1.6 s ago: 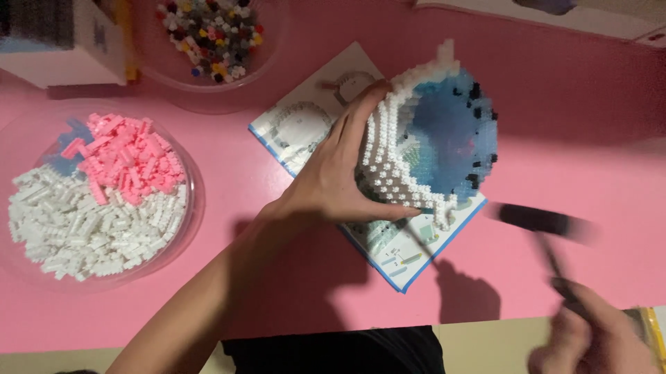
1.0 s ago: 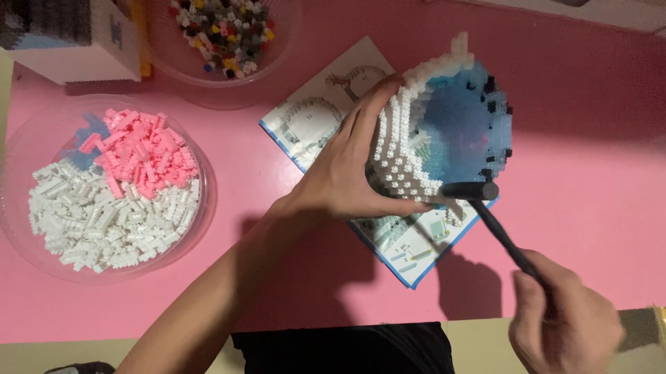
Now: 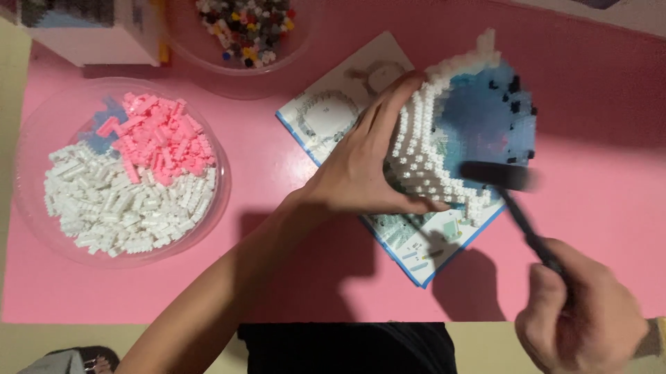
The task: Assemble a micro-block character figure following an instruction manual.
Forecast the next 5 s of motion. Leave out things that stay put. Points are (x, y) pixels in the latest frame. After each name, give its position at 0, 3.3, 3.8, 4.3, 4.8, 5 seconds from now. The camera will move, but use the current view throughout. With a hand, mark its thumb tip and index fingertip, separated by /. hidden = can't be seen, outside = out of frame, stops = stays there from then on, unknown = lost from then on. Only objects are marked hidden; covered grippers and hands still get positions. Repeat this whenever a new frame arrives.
white and blue micro-block figure: (463, 133) (470, 131) (466, 161) (461, 160) stops
small black hammer: (506, 195) outside (535, 269) (523, 292) (558, 310) (542, 301)
left hand: (432, 214)/(410, 80) (457, 174)/(410, 97) (442, 239)/(427, 103) (440, 236)/(421, 102) (437, 235)/(421, 104) (434, 235)/(420, 104)
right hand: (527, 255)/(535, 238) outside/(523, 372) (558, 323)/(548, 328) (563, 355)/(557, 347) (558, 335)/(557, 339) (569, 337)/(564, 341)

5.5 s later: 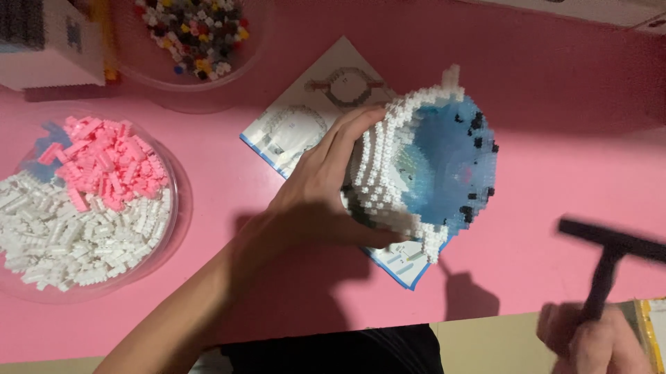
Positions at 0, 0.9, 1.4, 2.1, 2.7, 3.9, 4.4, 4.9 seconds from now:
white and blue micro-block figure: (421, 166) (445, 132) (441, 148) (414, 168) stops
small black hammer: (612, 255) (534, 211) (530, 210) (500, 230) (507, 260) (541, 299) (527, 277) (478, 267)
left hand: (408, 243)/(376, 114) (433, 143)/(400, 91) (413, 192)/(391, 81) (373, 236)/(379, 110) (378, 235)/(371, 114) (379, 224)/(372, 111) (376, 237)/(374, 117) (382, 234)/(377, 116)
right hand: (565, 310)/(544, 308) (540, 276)/(507, 288) (540, 276)/(507, 287) (528, 291)/(511, 299) (526, 307)/(516, 309) (531, 322)/(525, 325) (520, 307)/(520, 314) (528, 317)/(520, 325)

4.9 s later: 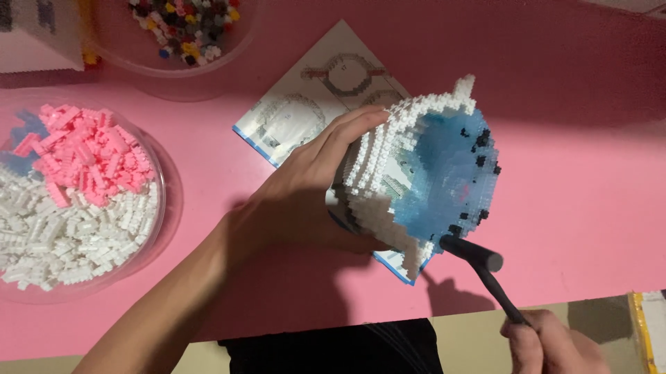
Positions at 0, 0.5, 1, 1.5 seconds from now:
small black hammer: (481, 268) (477, 285) (543, 286) (589, 263)
right hand: (532, 322)/(523, 328) (517, 328)/(516, 330) (544, 325)/(534, 324) (587, 319)/(569, 314)

